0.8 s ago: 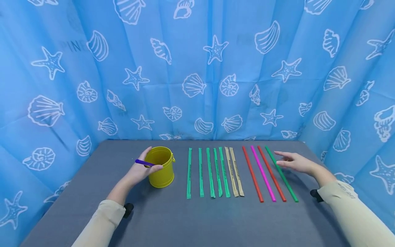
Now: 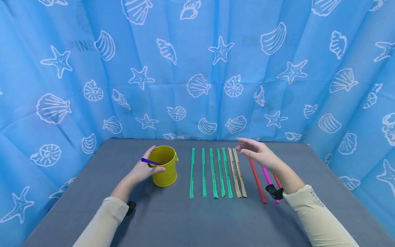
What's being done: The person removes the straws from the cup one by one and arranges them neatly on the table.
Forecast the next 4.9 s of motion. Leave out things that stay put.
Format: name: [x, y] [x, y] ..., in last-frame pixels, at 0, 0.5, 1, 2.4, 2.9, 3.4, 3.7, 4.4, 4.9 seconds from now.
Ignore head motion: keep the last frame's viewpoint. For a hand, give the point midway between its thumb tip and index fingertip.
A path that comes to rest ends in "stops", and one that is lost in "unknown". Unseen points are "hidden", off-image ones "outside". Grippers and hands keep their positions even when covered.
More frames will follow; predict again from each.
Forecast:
purple straw: [155, 163] [155, 163] [155, 163] [168, 155] [188, 139] [219, 143] [236, 151] [259, 148] [272, 150]
right hand: [242, 145] [209, 151] [174, 156] [169, 149] [194, 129] [228, 120] [240, 126] [261, 129] [273, 132]

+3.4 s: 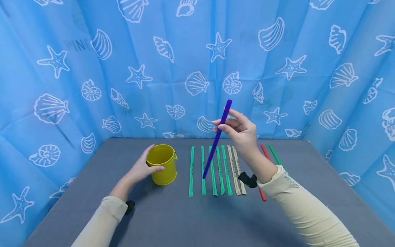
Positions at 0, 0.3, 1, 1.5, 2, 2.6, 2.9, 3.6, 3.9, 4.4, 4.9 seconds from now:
purple straw: [216, 141] [234, 148] [257, 146] [271, 147] [282, 151] [295, 161] [296, 166] [288, 171] stops
right hand: [225, 118] [238, 124] [260, 127] [272, 129] [281, 134] [289, 146] [290, 153] [289, 161] [286, 162] [289, 163] [293, 163]

